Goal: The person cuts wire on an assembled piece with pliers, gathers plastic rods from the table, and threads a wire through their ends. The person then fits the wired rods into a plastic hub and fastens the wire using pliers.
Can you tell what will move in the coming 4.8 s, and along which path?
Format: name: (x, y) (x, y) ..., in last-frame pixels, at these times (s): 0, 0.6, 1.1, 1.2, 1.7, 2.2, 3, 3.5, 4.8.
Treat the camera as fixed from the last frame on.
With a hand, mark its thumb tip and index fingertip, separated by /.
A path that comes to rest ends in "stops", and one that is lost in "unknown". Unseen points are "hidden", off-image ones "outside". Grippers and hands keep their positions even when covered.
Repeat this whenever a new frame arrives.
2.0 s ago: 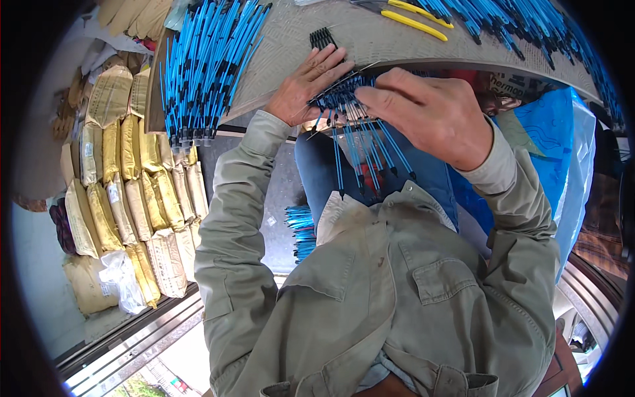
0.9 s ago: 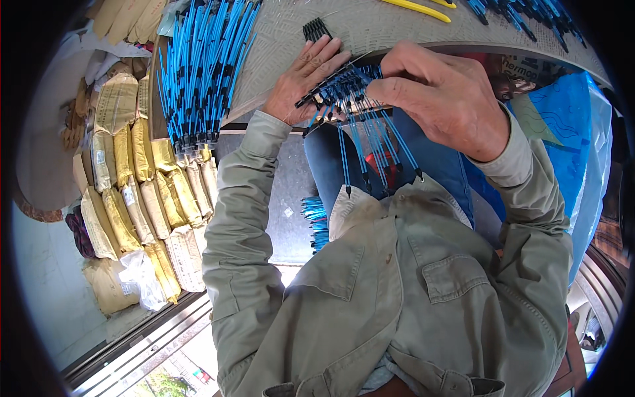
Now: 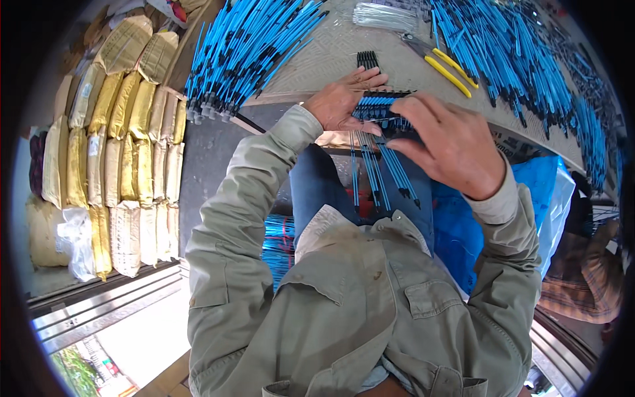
wired bundle of blue rods with black ends: (375, 117) (375, 111) (383, 109) (381, 108) (440, 124) (427, 158) (427, 164) (424, 165) (426, 174)
left hand: (376, 136)/(389, 89) (389, 127)/(385, 79) (389, 117)/(388, 85) (386, 113)/(384, 88) (435, 158)/(441, 145) (386, 115)/(397, 116) outside outside outside
right hand: (405, 137)/(405, 115) (393, 80)/(389, 71) (391, 99)/(395, 67) (371, 108)/(364, 78) (437, 93)/(420, 75) (419, 148)/(408, 138) (419, 155)/(408, 147) (414, 157)/(403, 150) (417, 164)/(406, 159)

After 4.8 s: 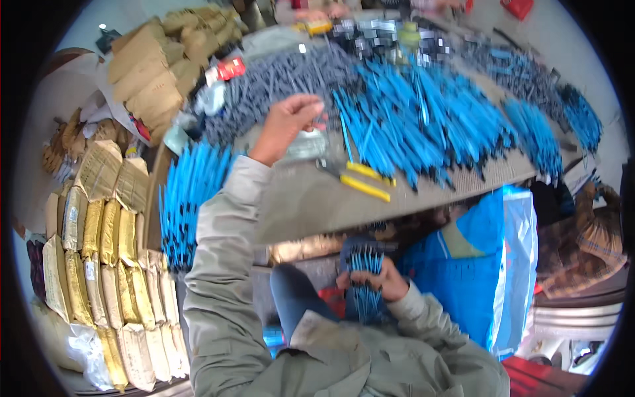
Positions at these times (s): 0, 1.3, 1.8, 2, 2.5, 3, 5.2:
wired bundle of blue rods with black ends: (365, 281) (357, 279) (357, 276) (359, 280) (359, 283) (355, 283) (348, 296)
gray plastic hub: (319, 117) (327, 245) (328, 240) (331, 247) (331, 248) (325, 249) (317, 275)
left hand: (317, 111)/(320, 111) (322, 258)/(320, 237) (333, 263)/(317, 237) (332, 266)/(321, 240) (334, 265)/(323, 240) (333, 264)/(317, 241) (313, 288)/(325, 265)
right hand: (355, 276)/(345, 275) (344, 279)/(334, 271) (345, 274)/(335, 269) (345, 277)/(339, 272) (346, 276)/(341, 270) (342, 282)/(335, 275) (341, 288)/(332, 270)

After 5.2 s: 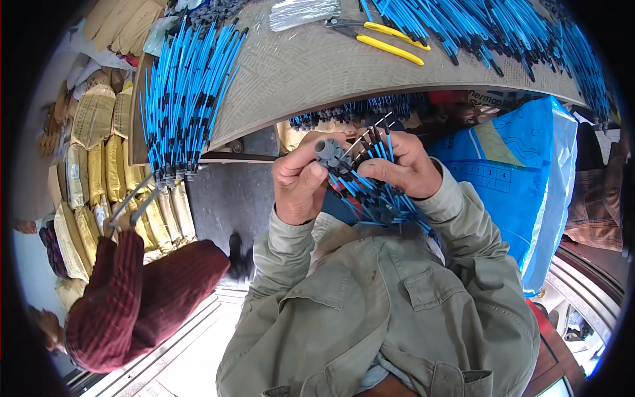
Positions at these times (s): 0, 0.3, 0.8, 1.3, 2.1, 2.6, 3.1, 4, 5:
wired bundle of blue rods with black ends: (372, 187) (375, 189) (375, 195) (382, 198) (419, 192) (394, 173) (388, 172) (381, 175) (393, 152)
gray plastic hub: (330, 155) (339, 161) (346, 174) (349, 175) (395, 159) (378, 137) (351, 134) (350, 132) (367, 99)
left hand: (324, 172)/(341, 143) (324, 174)/(344, 149) (335, 186)/(351, 158) (341, 181)/(353, 150) (397, 183)/(391, 136) (379, 161)/(375, 125) (359, 152)/(349, 124) (355, 151)/(346, 125) (382, 114)/(372, 102)
right hand: (363, 174)/(352, 150) (361, 182)/(349, 167) (371, 190)/(357, 169) (372, 188)/(358, 171) (409, 181)/(380, 151) (378, 166)/(393, 155) (370, 163)/(382, 151) (373, 157)/(370, 135) (414, 155)/(416, 93)

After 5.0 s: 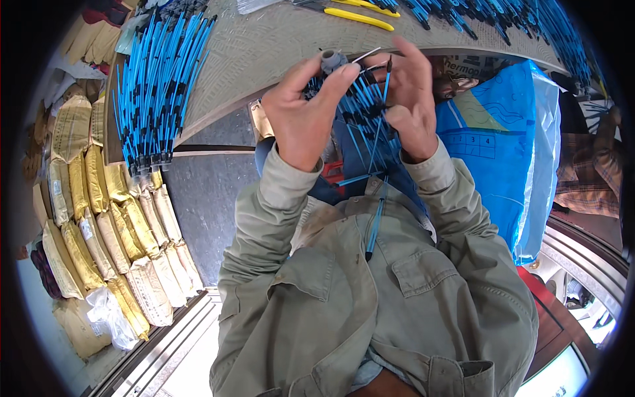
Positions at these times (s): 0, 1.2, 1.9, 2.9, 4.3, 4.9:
wired bundle of blue rods with black ends: (365, 111) (340, 119) (328, 128) (323, 132) (318, 129) (349, 139)
gray plastic hub: (333, 63) (309, 79) (299, 94) (287, 107) (275, 108) (314, 124)
left hand: (350, 75)/(339, 65) (319, 86)/(315, 83) (313, 106)/(308, 85) (305, 116)/(300, 93) (289, 109)/(285, 94) (350, 129)/(326, 105)
right hand: (387, 109)/(384, 52) (349, 102)/(352, 88) (339, 122)/(334, 101) (320, 136)/(315, 106) (325, 129)/(316, 114) (350, 141)/(345, 130)

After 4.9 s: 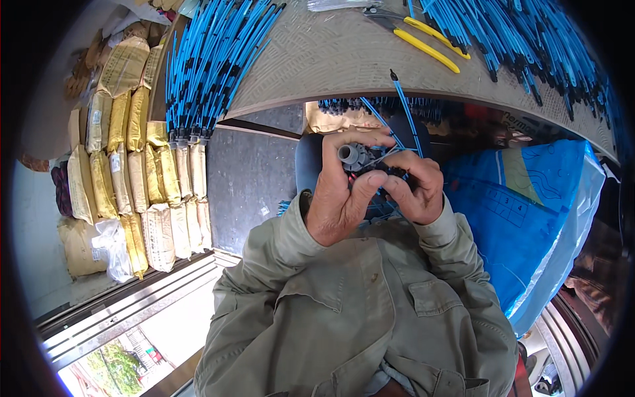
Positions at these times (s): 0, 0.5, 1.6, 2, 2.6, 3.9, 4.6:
wired bundle of blue rods with black ends: (382, 179) (377, 188) (362, 177) (367, 168) (366, 178) (368, 203) (269, 217)
gray plastic hub: (352, 156) (339, 166) (324, 158) (332, 151) (329, 153) (308, 194) (247, 204)
yellow-handled pliers: (415, 36) (415, 36) (415, 36) (415, 36) (415, 36) (415, 36) (411, 21)
left hand: (384, 173)/(370, 139) (361, 176)/(361, 149) (341, 161)/(340, 144) (353, 152)/(346, 137) (355, 154)/(348, 139) (346, 189)/(325, 177) (268, 206)/(255, 199)
right hand: (383, 178)/(382, 165) (372, 188)/(379, 171) (371, 167)/(368, 155) (378, 160)/(381, 150) (378, 171)/(369, 158) (389, 211)/(392, 195) (421, 24)/(442, 20)

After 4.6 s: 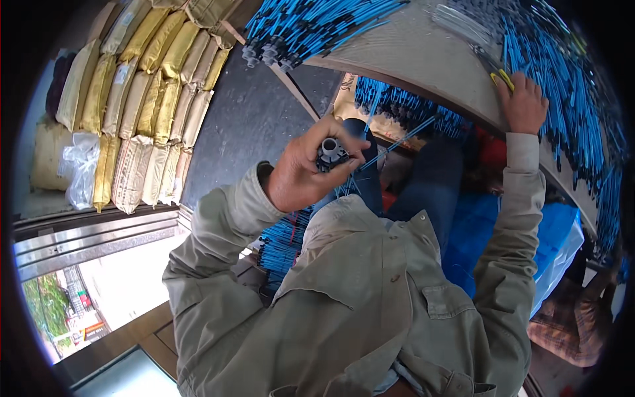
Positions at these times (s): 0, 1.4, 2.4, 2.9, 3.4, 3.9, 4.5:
wired bundle of blue rods with black ends: (353, 174) (350, 140) (340, 145) (335, 167) (336, 166) (328, 158) (336, 170)
gray plastic hub: (330, 151) (349, 151) (340, 160) (354, 176) (369, 186) (354, 185) (344, 186)
yellow-handled pliers: (496, 72) (405, 154) (407, 134) (413, 169) (419, 185) (414, 188) (413, 196)
left hand: (352, 162)/(350, 148) (359, 158)/(355, 132) (353, 161)/(347, 144) (366, 181)/(348, 145) (367, 202)/(364, 153) (345, 205)/(364, 155) (373, 219)/(371, 159)
right hand: (501, 78)/(516, 83) (434, 151)/(427, 132) (407, 105)/(417, 105) (429, 155)/(430, 155) (415, 177)/(416, 168) (412, 175)/(413, 166) (445, 191)/(455, 180)

